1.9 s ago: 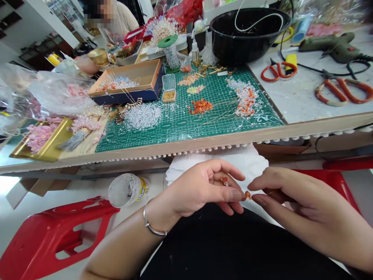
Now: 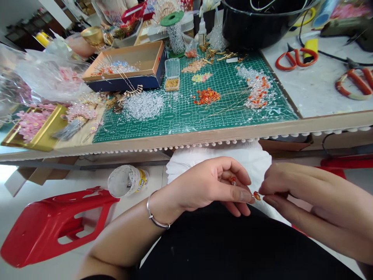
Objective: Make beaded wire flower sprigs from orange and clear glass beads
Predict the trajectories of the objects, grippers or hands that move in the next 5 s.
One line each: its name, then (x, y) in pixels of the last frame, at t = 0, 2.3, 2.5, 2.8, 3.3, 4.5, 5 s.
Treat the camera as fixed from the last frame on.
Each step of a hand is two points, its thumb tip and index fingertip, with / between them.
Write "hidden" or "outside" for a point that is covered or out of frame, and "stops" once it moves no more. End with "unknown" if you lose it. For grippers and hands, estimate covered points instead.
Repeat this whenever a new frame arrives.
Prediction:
beaded wire sprig with orange and clear beads: (254, 195) (258, 198) (258, 198) (257, 195) (255, 190) (247, 154) (230, 143)
left hand: (274, 203)/(250, 186) (269, 204)/(255, 184) (269, 204)/(254, 184) (265, 201)/(251, 180) (262, 194)/(247, 175) (251, 155)/(233, 150) (233, 148)/(217, 143)

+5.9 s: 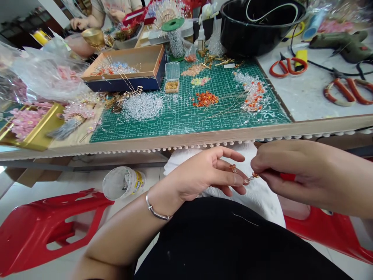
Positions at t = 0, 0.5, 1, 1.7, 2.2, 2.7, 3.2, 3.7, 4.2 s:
beaded wire sprig with orange and clear beads: (252, 177) (237, 152) (231, 142) (239, 162) (248, 166) (257, 166) (268, 166) (266, 192) hidden
left hand: (259, 183)/(245, 161) (246, 158)/(229, 146) (238, 146)/(220, 137) (240, 166)/(236, 135) (233, 168)/(233, 158) (251, 171)/(244, 176) (249, 140)/(246, 150) (243, 154)/(237, 159) (245, 154)/(237, 161)
right hand: (262, 173)/(254, 181) (250, 166)/(245, 161) (238, 183)/(224, 182) (245, 176)/(230, 165) (246, 159)/(244, 157) (260, 176)/(248, 155) (261, 143)/(251, 151) (254, 179)/(253, 184) (252, 174)/(257, 186)

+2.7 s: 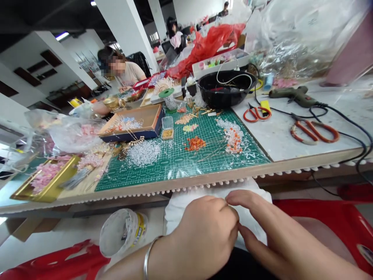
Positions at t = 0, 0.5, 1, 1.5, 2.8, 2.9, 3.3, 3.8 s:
beaded wire sprig with orange and clear beads: (241, 217) (248, 218) (255, 249) hidden hidden (252, 185) (257, 188) (268, 202)
clear glass bead: hidden hidden hidden hidden hidden hidden (240, 162) (251, 207)
left hand: (235, 224)/(232, 229) (226, 193)/(228, 200) (227, 203)/(225, 208) (226, 206)/(222, 212) (219, 120)/(218, 126) (218, 118)/(218, 122) (238, 160)/(235, 158) (257, 210)/(245, 204)
right hand: (246, 229)/(229, 206) (241, 193)/(237, 199) (241, 233)/(243, 238) (243, 224)/(252, 239) unknown

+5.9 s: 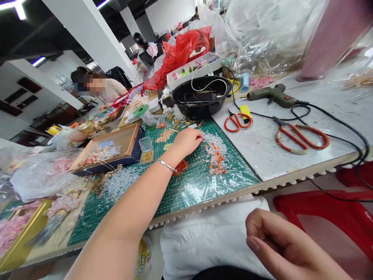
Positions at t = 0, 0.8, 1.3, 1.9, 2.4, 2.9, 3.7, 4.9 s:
orange glass bead: hidden hidden hidden hidden hidden (166, 186) outside hidden
left hand: (201, 139)/(203, 143) outside/(208, 271) outside outside (161, 179)/(167, 177) (163, 189)/(168, 185) outside (153, 157)/(152, 152)
right hand: (246, 236)/(255, 254) outside outside outside (226, 272)/outside (226, 274)/outside outside unknown

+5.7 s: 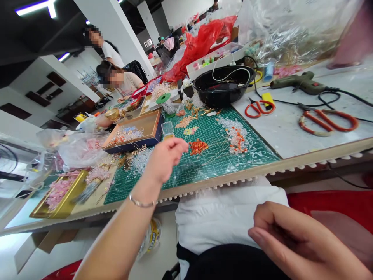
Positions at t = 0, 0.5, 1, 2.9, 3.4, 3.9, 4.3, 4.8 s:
beaded wire sprig with orange and clear beads: hidden (269, 247) hidden (218, 213) (220, 214) (216, 209) (217, 209) (218, 213)
small gold bead: hidden (242, 239) (248, 244) hidden hidden hidden hidden hidden
left hand: (187, 147)/(188, 150) (246, 232)/(241, 240) (251, 241)/(246, 239) (227, 221)/(228, 211) (224, 218)/(219, 210) (214, 209)/(213, 209) (220, 208)/(216, 205) (235, 233)/(220, 206)

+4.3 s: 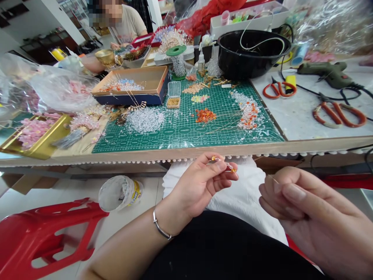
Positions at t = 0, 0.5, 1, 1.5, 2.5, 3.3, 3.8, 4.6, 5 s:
beaded wire sprig with orange and clear beads: (226, 164) (225, 168) (232, 173) (231, 174) (230, 174) (235, 178) (243, 182) stops
left hand: (230, 164)/(223, 163) (245, 182)/(227, 164) (243, 178)/(229, 172) (244, 180)/(228, 174) (243, 181)/(228, 174) (242, 179)/(230, 175) (244, 179)/(233, 175) (244, 176)/(235, 174) (243, 176)/(236, 174)
right hand: (279, 179)/(285, 202) (256, 192)/(263, 202) (258, 201)/(264, 206) (253, 200)/(261, 216) (250, 198)/(256, 213) (252, 188)/(259, 203) (257, 188)/(264, 204) (254, 191)/(261, 205) (253, 193)/(260, 206)

